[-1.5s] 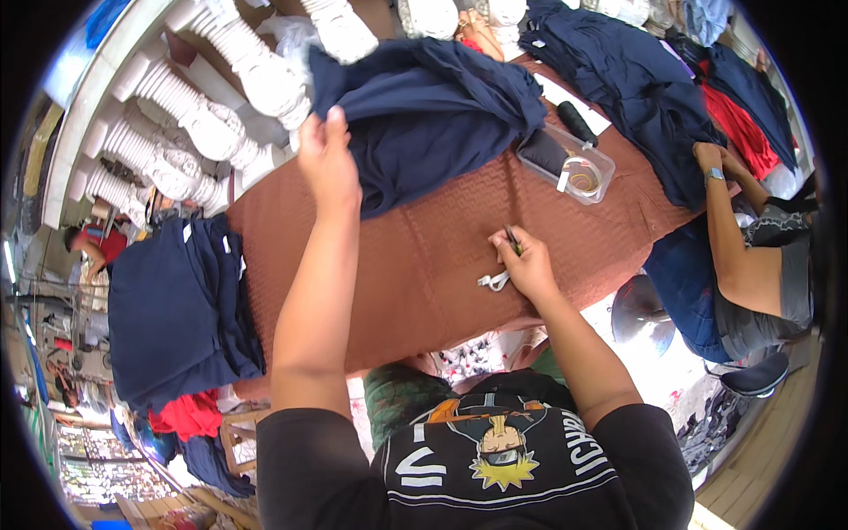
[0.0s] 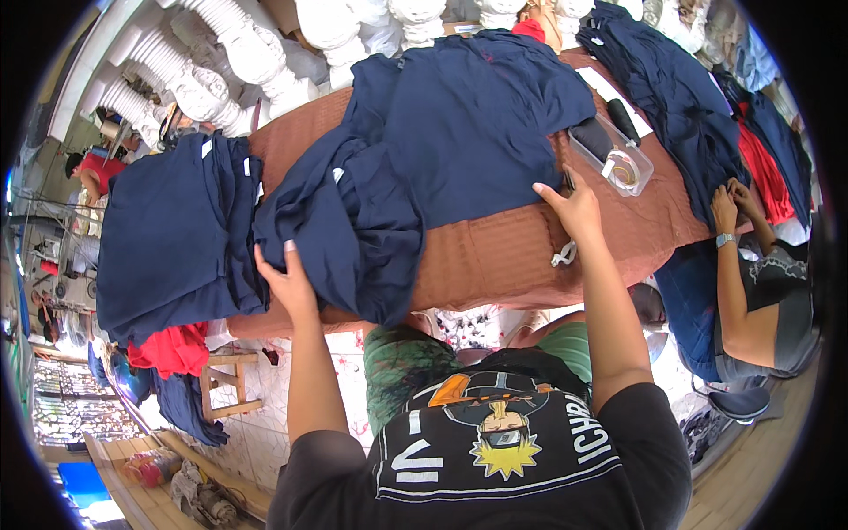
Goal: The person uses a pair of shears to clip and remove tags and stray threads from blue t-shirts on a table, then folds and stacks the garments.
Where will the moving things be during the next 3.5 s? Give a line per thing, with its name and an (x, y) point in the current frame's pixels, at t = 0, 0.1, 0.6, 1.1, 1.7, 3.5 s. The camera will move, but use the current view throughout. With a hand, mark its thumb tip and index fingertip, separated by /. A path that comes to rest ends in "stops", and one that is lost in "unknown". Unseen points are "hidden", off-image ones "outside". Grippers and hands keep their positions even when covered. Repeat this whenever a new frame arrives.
thread shears with white cord: (568, 183) (549, 177) (511, 2) (544, 113) (622, 27) hidden
navy blue t-shirt: (344, 225) (347, 225) (350, 210) (364, 219) (511, 180) (456, 187)
navy blue t-shirt: (480, 126) (473, 123) (443, 81) (430, 72) (430, 72) hidden
left hand: (284, 240)/(259, 242) (302, 239)/(264, 239) (251, 240)/(260, 233) (340, 181)/(324, 159) (458, 116)/(468, 113) unknown
right hand: (541, 188)/(561, 175) (528, 188)/(547, 174) outside (521, 124)/(520, 109) outside/(590, 34) unknown

